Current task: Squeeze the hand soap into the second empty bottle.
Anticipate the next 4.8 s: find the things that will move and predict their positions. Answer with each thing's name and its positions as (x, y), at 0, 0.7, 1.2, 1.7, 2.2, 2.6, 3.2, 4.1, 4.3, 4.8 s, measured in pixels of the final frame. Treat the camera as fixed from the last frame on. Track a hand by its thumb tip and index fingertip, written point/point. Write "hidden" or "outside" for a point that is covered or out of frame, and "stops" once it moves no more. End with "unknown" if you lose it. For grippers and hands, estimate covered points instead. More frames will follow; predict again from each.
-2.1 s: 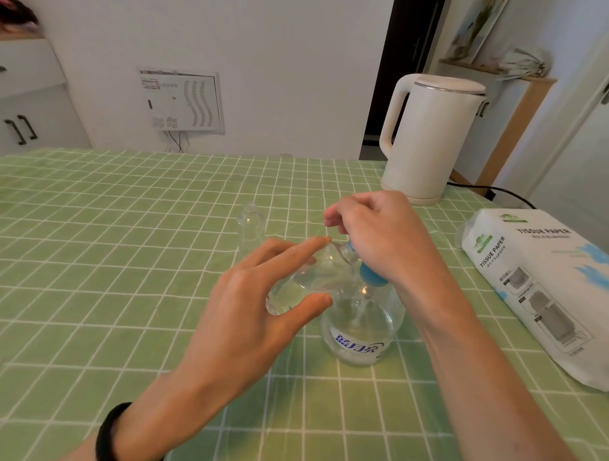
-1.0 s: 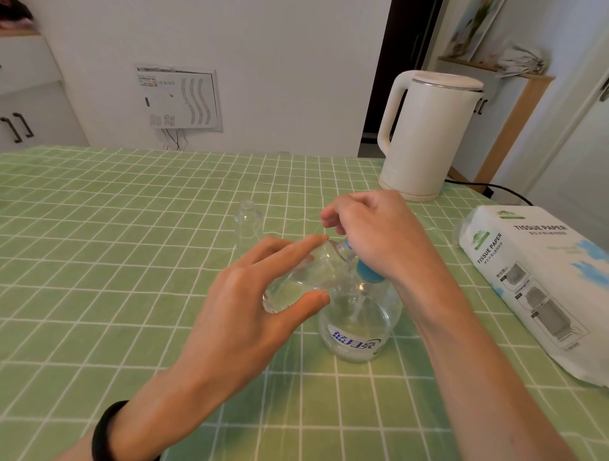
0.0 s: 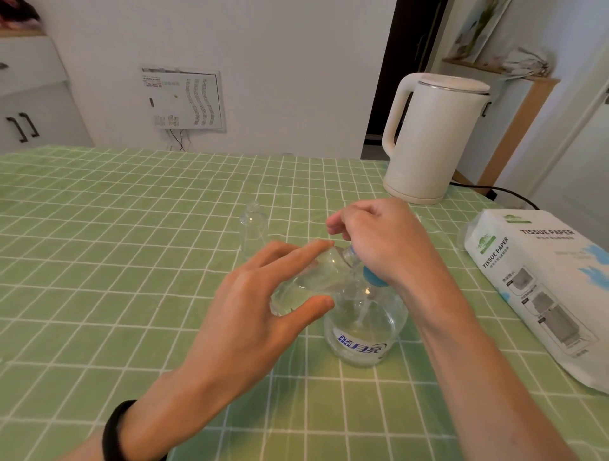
right hand: (348, 218)/(336, 233) (348, 215)/(334, 235) (349, 219)/(331, 234) (345, 209)/(336, 228) (343, 203)/(333, 226) (343, 209)/(334, 232) (344, 211)/(334, 232) (345, 205)/(335, 225) (345, 217)/(327, 237) (344, 210)/(334, 230)

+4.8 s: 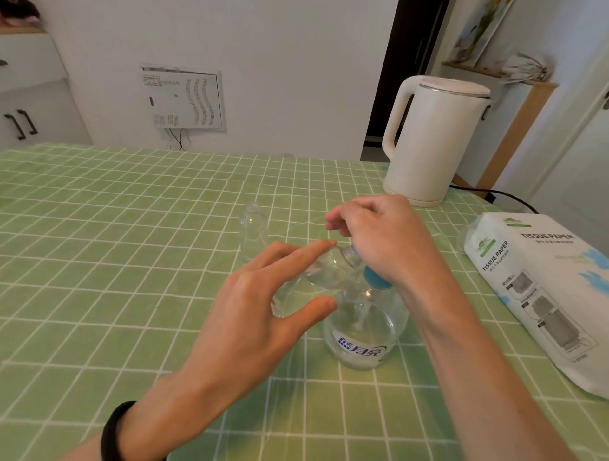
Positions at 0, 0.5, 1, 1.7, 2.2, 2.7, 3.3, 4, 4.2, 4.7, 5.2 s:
right hand: (345, 212)/(334, 232) (340, 207)/(334, 229) (344, 205)/(335, 225) (352, 191)/(337, 206) (364, 222)/(335, 230) (363, 212)/(351, 221) (355, 212)/(339, 229) (356, 219)/(326, 225) (360, 218)/(331, 226) (377, 223)/(365, 291) (381, 227)/(363, 285)

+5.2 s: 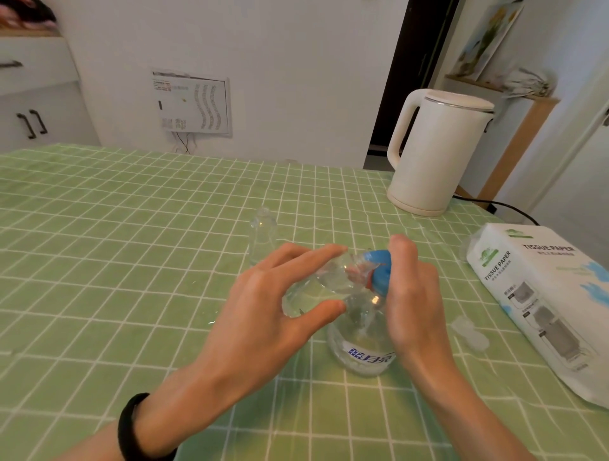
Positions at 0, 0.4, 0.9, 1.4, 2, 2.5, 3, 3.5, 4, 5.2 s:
right hand: (390, 234)/(369, 290) (390, 243)/(388, 292) (393, 237)/(382, 292) (396, 229)/(375, 297) (395, 235)/(382, 296) (397, 233)/(377, 300) (393, 246)/(388, 299) (391, 248)/(375, 298) (389, 245)/(394, 291) (391, 248)/(358, 289)

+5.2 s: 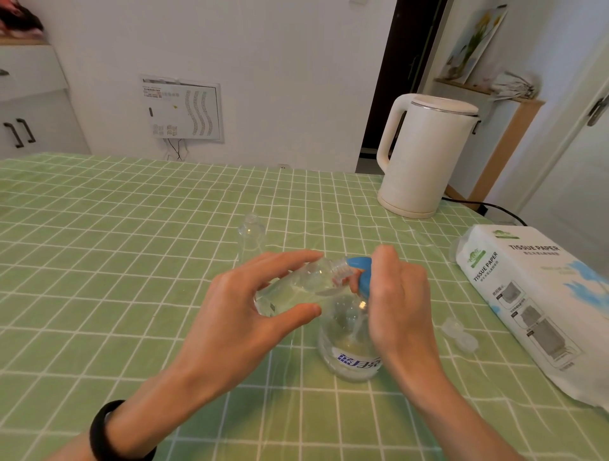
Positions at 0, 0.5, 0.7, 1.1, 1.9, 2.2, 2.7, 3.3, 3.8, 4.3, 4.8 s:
right hand: (376, 252)/(347, 294) (377, 251)/(370, 304) (381, 245)/(354, 298) (379, 253)/(369, 305) (389, 236)/(347, 299) (378, 253)/(369, 308) (379, 254)/(367, 308) (382, 250)/(346, 294) (382, 250)/(351, 296) (383, 251)/(352, 298) (381, 248)/(357, 300)

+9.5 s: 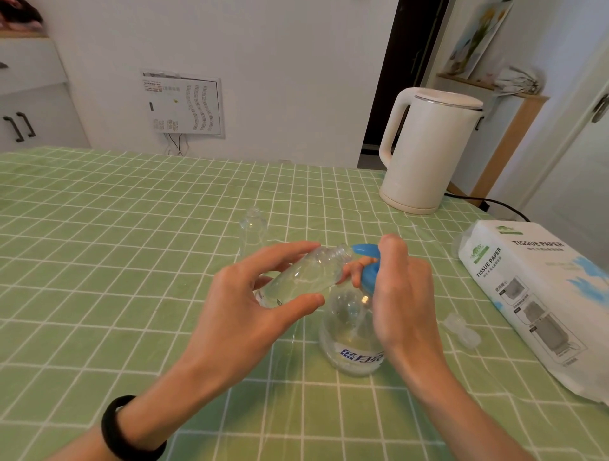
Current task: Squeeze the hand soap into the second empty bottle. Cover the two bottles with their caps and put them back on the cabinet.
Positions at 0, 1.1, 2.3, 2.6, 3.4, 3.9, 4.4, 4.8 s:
small clear plastic bottle: (304, 277) (310, 308) (270, 373) (269, 375) (263, 390) (264, 394) (265, 399) (266, 400)
small translucent bottle cap: (469, 337) (469, 337) (479, 338) (389, 354) (308, 353) (297, 371) (298, 380) (301, 377)
left hand: (326, 300)/(322, 244) (320, 325)/(311, 277) (285, 407)/(268, 335) (285, 401)/(265, 331) (286, 414)/(276, 347) (290, 421)/(281, 350) (293, 426)/(284, 354) (296, 429)/(287, 355)
right hand: (386, 243)/(361, 294) (399, 232)/(346, 285) (456, 331)/(473, 328) (374, 366)/(371, 324) (307, 356)/(306, 326) (291, 398)/(309, 332) (299, 390)/(312, 313) (303, 379)/(310, 318)

